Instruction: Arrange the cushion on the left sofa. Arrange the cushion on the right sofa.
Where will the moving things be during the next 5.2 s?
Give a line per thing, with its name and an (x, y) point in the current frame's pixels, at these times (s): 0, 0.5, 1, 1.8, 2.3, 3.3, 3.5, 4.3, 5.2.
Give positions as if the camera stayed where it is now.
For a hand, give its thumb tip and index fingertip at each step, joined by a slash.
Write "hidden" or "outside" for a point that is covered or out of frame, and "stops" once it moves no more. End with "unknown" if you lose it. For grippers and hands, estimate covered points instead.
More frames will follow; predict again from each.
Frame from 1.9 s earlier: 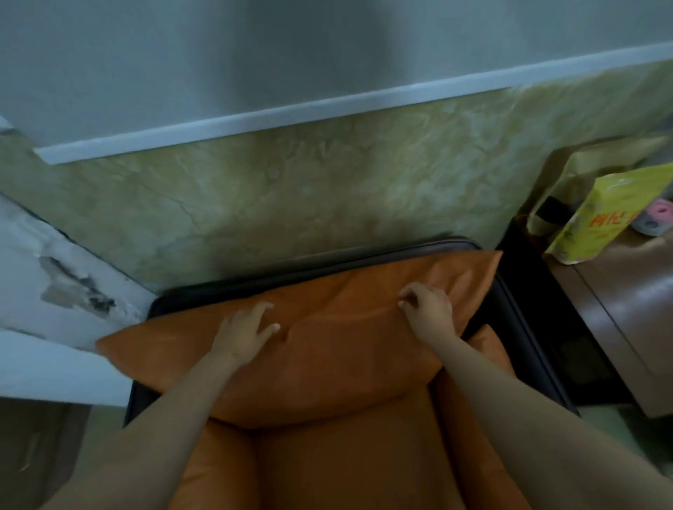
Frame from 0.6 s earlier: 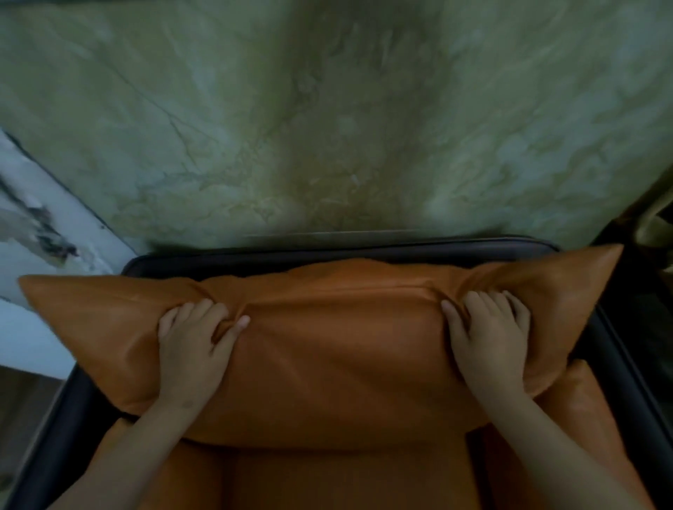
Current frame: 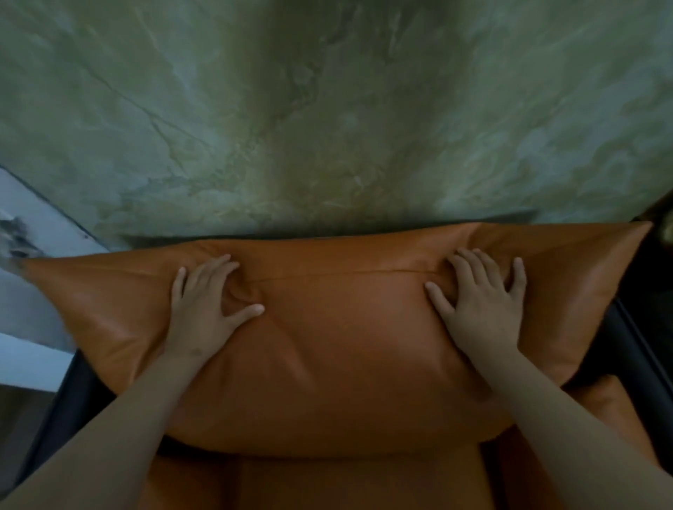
large orange back cushion: (342, 342) (347, 334) (341, 327) stops
small orange side cushion: (189, 486) (189, 486) (189, 486) outside outside outside outside outside hidden
small orange side cushion: (589, 447) (589, 447) (589, 447) (589, 447) (589, 447) outside outside outside hidden
left hand: (263, 305)/(237, 265) (260, 311)/(237, 262) outside/(112, 439) outside outside outside outside outside unknown
right hand: (431, 283)/(453, 263) (429, 289)/(452, 269) outside/(259, 452) outside outside outside outside outside unknown

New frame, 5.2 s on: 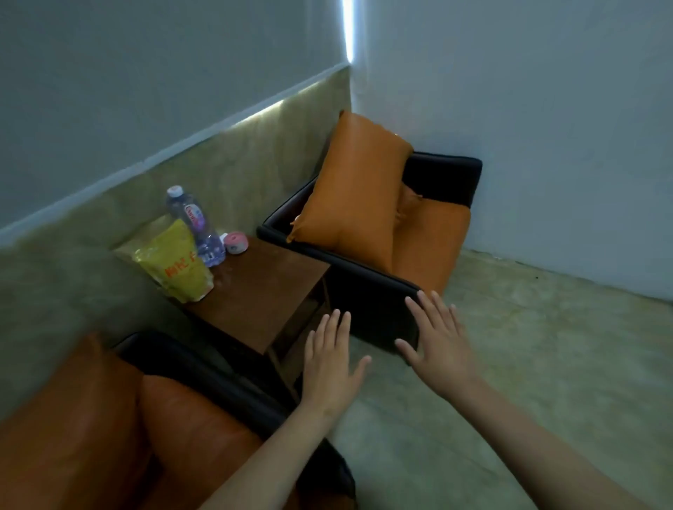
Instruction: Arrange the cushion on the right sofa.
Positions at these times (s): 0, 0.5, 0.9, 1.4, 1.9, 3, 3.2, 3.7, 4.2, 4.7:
large orange zippered cushion: (355, 191) (355, 191) (355, 191) (355, 191) (355, 191) (367, 174) (371, 177) (376, 181) (379, 180) (383, 181)
small orange zippered cushion: hidden hidden hidden hidden hidden (337, 138) (337, 138) (337, 138) (337, 138) (337, 155)
left hand: (370, 348)/(344, 305) (441, 272)/(412, 239) (431, 211)/(405, 188) (438, 182)/(413, 169) (421, 184)/(395, 177) (359, 146)/(334, 166) (359, 148)/(344, 167) (358, 152)/(344, 167) (360, 156)/(346, 167) (340, 165)/(333, 173)
right hand: (398, 336)/(408, 301) (482, 273)/(487, 244) (461, 213)/(467, 194) (457, 176)/(457, 165) (438, 169)/(436, 156) (349, 140)/(339, 135) (344, 140)/(336, 151) (364, 148)/(360, 151) (363, 146)/(361, 149) (364, 140)/(362, 144)

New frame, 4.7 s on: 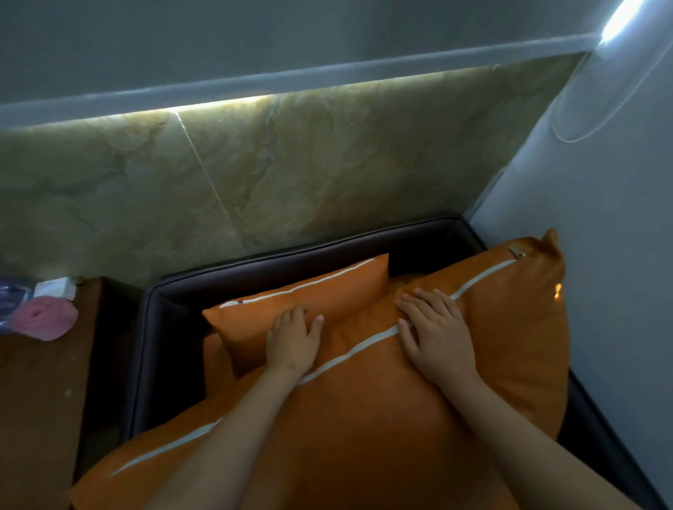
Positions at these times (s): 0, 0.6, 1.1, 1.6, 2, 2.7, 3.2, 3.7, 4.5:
large orange zippered cushion: (368, 421) (379, 389) (377, 386) (378, 398) (381, 392) (371, 372) (388, 348) stops
small orange zippered cushion: (305, 307) (300, 299) (301, 300) (302, 314) (301, 315) (318, 235) (242, 202) (250, 386) outside
left hand: (319, 312)/(305, 306) (335, 303)/(308, 275) (337, 304)/(312, 287) (329, 298)/(320, 290) (324, 291)/(319, 290) (280, 198)/(271, 226) (58, 97)/(66, 169) (178, 340)/(159, 286) outside/(107, 467)
right hand: (401, 318)/(402, 306) (384, 303)/(387, 291) (381, 300)/(383, 291) (390, 314)/(391, 300) (388, 314)/(389, 300) (370, 265)/(381, 251) (345, 258)/(348, 210) (310, 306)/(342, 282) outside/(284, 415)

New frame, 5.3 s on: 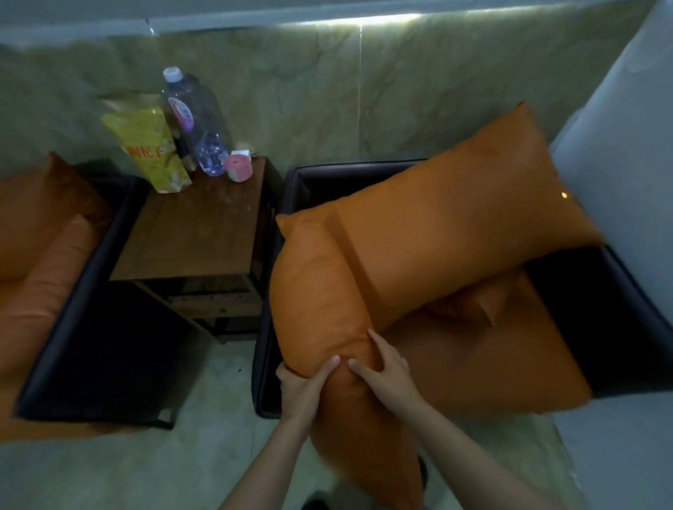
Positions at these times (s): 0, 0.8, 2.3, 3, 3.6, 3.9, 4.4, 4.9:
small orange zippered cushion: (339, 352) (328, 387) (320, 288) stops
small glossy orange cushion: (478, 300) (478, 300) (481, 271) (496, 279) (563, 307) (581, 320) (574, 322) (582, 340)
left hand: (339, 354)/(286, 355) (320, 391)/(288, 382) (490, 292)/(454, 270) (493, 285)/(453, 270) (594, 325)/(526, 324) (615, 349)/(547, 346) (622, 331)/(545, 319) (636, 360)/(551, 343)
right hand: (348, 356)/(369, 326) (333, 404)/(366, 381) (487, 294)/(517, 307) (516, 299)/(518, 305) (615, 355)/(632, 343) (652, 380)/(666, 366) (599, 350)/(644, 342) (617, 377)/(655, 367)

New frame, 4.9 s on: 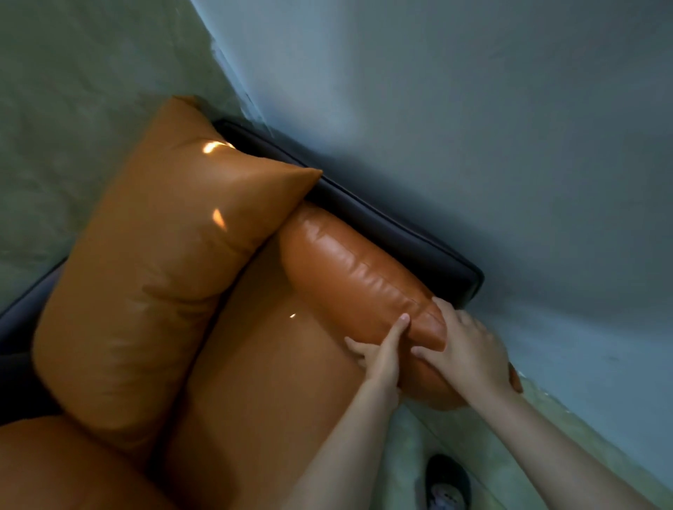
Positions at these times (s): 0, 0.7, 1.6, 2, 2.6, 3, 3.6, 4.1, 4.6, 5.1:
large orange zippered cushion: (158, 268) (158, 268) (150, 248) (150, 243) (152, 246) (151, 249) (140, 232) (106, 228) (117, 259) (117, 299)
small orange zippered cushion: (68, 471) (68, 471) (68, 471) (68, 471) (68, 471) (68, 471) (68, 471) (68, 471) (68, 471) outside
small glossy orange cushion: (379, 300) (379, 260) stops
left hand: (407, 311)/(346, 338) (231, 363)/(174, 355) (190, 364)/(101, 351) (158, 355)/(97, 360) (110, 368)/(143, 386) (122, 368)/(137, 369) (79, 359)/(107, 362) (32, 340)/(49, 347) (88, 415)/(86, 405) (18, 508)/outside
right hand: (407, 344)/(436, 293) (247, 389)/(242, 323) (218, 289)/(155, 287) (198, 303)/(155, 290) (189, 254)/(230, 263) (202, 243)/(217, 268) (159, 210)/(190, 235) (76, 247)/(82, 231) (103, 394)/(64, 368) (121, 449)/(80, 432)

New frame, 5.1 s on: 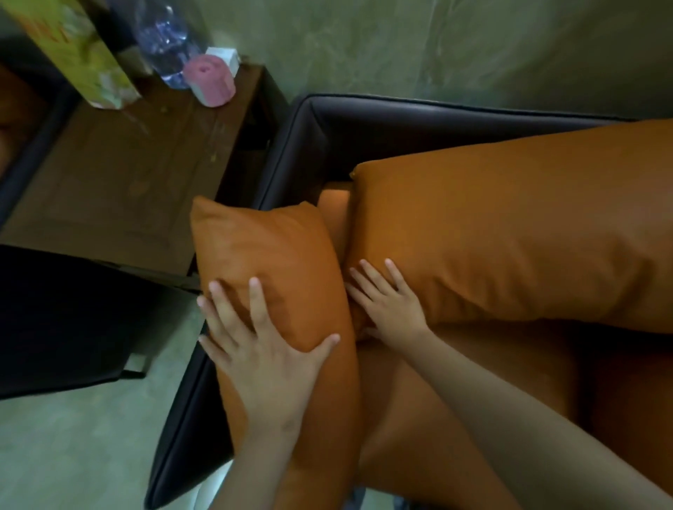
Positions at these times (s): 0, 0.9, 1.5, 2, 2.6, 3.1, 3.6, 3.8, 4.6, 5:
large orange zippered cushion: (515, 231) (563, 167) (512, 219) (520, 216) (641, 202) (662, 194) (576, 143) (533, 209) (521, 193) (519, 170)
small orange zippered cushion: (284, 352) (286, 368) (292, 388) (302, 387) (357, 270) stops
left hand: (342, 340)/(250, 276) (319, 362)/(233, 290) (321, 362)/(251, 320) (354, 283)/(295, 225) (465, 278)/(462, 219) (470, 223)/(460, 209) (424, 97)/(416, 97) (445, 133)/(448, 122) (440, 132)/(419, 124) (442, 71)/(409, 92)
right hand: (363, 326)/(350, 278) (365, 184)/(377, 160) (358, 240)/(364, 233) (354, 243)/(357, 234) (548, 268)/(550, 209) (569, 206)/(553, 208) (512, 88)/(503, 95) (512, 165)/(503, 159) (607, 158)/(601, 164) (634, 84)/(621, 117)

